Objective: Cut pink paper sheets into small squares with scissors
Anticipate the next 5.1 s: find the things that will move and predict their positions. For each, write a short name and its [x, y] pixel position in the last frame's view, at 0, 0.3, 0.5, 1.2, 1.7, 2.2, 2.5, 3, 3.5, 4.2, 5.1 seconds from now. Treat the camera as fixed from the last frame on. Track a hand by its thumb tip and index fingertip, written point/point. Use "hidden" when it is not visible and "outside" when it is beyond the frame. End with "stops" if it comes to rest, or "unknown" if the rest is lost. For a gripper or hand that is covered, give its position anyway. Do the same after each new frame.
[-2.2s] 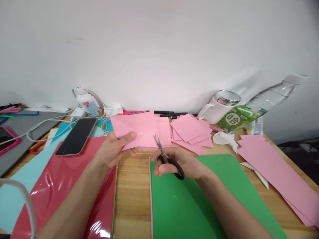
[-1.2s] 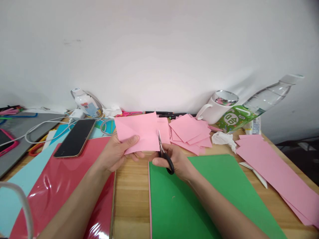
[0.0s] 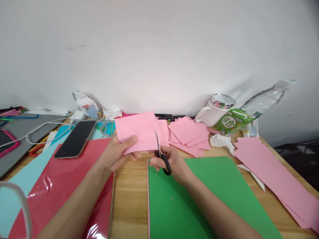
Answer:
black-handled scissors: [160, 154] [160, 154] [160, 154] [161, 154] [161, 153] [160, 153] [163, 164] [171, 141] [194, 133] hidden [196, 130]
pink paper piece: [138, 133] [137, 133] [137, 133] [138, 133] [137, 133] [137, 133] [133, 130] [130, 144] [145, 133] [130, 130] [186, 129]
small pink paper square: hidden hidden hidden hidden hidden hidden hidden hidden [170, 131] hidden [187, 129]
left hand: [140, 138]/[140, 139] [140, 138]/[140, 139] [140, 139]/[140, 140] [141, 139]/[141, 139] [141, 138]/[140, 138] [139, 139]/[140, 136] [133, 135]/[133, 125] [125, 141]/[128, 127] [138, 136]/[137, 135] [131, 131]/[134, 133] [145, 145]/[145, 131]
right hand: [150, 163]/[149, 154] [150, 162]/[151, 155] [149, 164]/[151, 156] [150, 161]/[151, 156] [150, 160]/[152, 156] [149, 160]/[152, 157] [157, 179]/[153, 165] [168, 142]/[160, 137] [180, 132]/[185, 128] unknown

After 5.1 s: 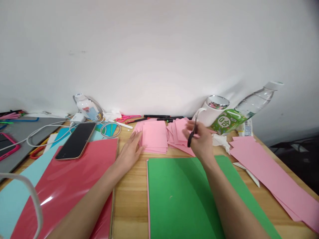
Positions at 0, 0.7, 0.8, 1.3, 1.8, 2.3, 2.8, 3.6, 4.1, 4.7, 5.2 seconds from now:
black-handled scissors: [193, 130] [178, 138] [179, 138] [177, 139] [170, 141] [179, 138] [189, 132] [192, 131] [189, 133] [181, 139] [162, 153]
creased pink paper sheet: [155, 134] [154, 136] [154, 136] [154, 136] [151, 152] [148, 143] [151, 134] [152, 145] [150, 131] [131, 106] [148, 116]
left hand: [145, 146]/[144, 132] [143, 144]/[146, 138] [143, 144]/[146, 138] [147, 147]/[149, 139] [137, 144]/[134, 142] [130, 130]/[137, 126] [133, 135]/[136, 130] [135, 138]/[140, 136] [136, 143]/[137, 131] [127, 131]/[126, 127] [134, 137]/[136, 131]
right hand: [186, 131]/[188, 124] [166, 140]/[170, 135] [167, 140]/[170, 135] [166, 141]/[169, 136] [167, 138]/[158, 138] [169, 137]/[168, 136] [175, 135]/[180, 128] [178, 134]/[181, 127] [176, 138]/[181, 129] [171, 141]/[169, 133] [153, 161]/[152, 151]

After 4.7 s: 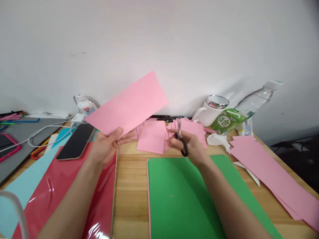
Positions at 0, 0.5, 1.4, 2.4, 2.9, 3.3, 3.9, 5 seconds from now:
black-handled scissors: [181, 139] [162, 153] stops
creased pink paper sheet: [131, 106] [149, 116] [150, 118] [151, 120] [150, 121] [149, 121] [150, 122] [151, 124]
left hand: [127, 131]/[126, 127] [135, 136]/[136, 131] [137, 139]/[139, 136] [137, 139]/[140, 137] [137, 139]/[140, 136] [137, 139]/[139, 136] [137, 139]/[138, 137] [138, 141]/[141, 135]
right hand: [171, 141]/[169, 133] [153, 161]/[152, 151] [151, 160]/[151, 151] stops

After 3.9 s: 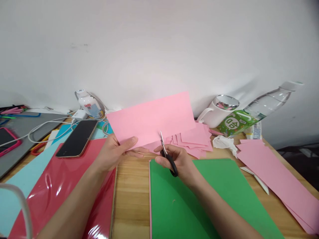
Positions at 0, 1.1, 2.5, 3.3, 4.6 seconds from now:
left hand: [140, 140]/[141, 137] [141, 142]/[144, 135] [142, 142]/[143, 136] [144, 143]/[143, 138] [145, 145]/[145, 141]

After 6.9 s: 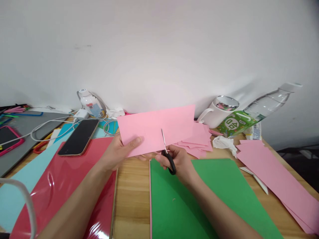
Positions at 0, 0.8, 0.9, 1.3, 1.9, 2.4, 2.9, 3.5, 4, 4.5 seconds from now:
black-handled scissors: [166, 153] [169, 153] [169, 153] [169, 153] [169, 152] [168, 152] [169, 153] [168, 148] [169, 155] [181, 146]
creased pink paper sheet: [159, 129] [161, 133] [161, 133] [161, 133] [161, 132] [161, 133] [160, 133] [149, 136] [141, 121] [159, 135]
left hand: [143, 140]/[145, 137] [144, 142]/[146, 140] [144, 142]/[147, 140] [144, 142]/[148, 138] [144, 142]/[149, 138] [145, 142]/[149, 138] [144, 142]/[145, 140] [143, 141]/[143, 141] [127, 124]/[131, 122] [148, 153]/[154, 152]
right hand: [153, 159]/[160, 157] [155, 162]/[154, 150] [155, 162]/[154, 149] [155, 160]/[154, 150] [155, 159]/[162, 160] [155, 158]/[161, 160] [156, 161]/[160, 150] [160, 156]/[159, 144] [158, 163]/[161, 150] [163, 148]/[168, 143]

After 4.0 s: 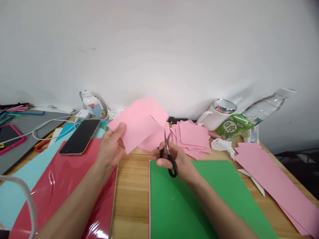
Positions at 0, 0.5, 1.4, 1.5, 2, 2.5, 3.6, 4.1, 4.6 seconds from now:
black-handled scissors: [168, 155] [181, 147] [180, 145] [184, 144] [189, 138] [192, 137] [203, 135] [194, 135] [163, 157]
creased pink paper sheet: [142, 122] [159, 135] [148, 141] [150, 142] [148, 129] [156, 132] [159, 135] [144, 116] [154, 121]
left hand: [128, 125]/[133, 123] [148, 152]/[154, 152] unknown
right hand: [158, 163]/[161, 151] [163, 149]/[168, 144] [168, 154]/[168, 143] [171, 152]/[171, 140] [177, 141]/[176, 131] [178, 137]/[179, 134] [186, 135]/[192, 128] [179, 138]/[182, 130] [154, 164]/[151, 154]

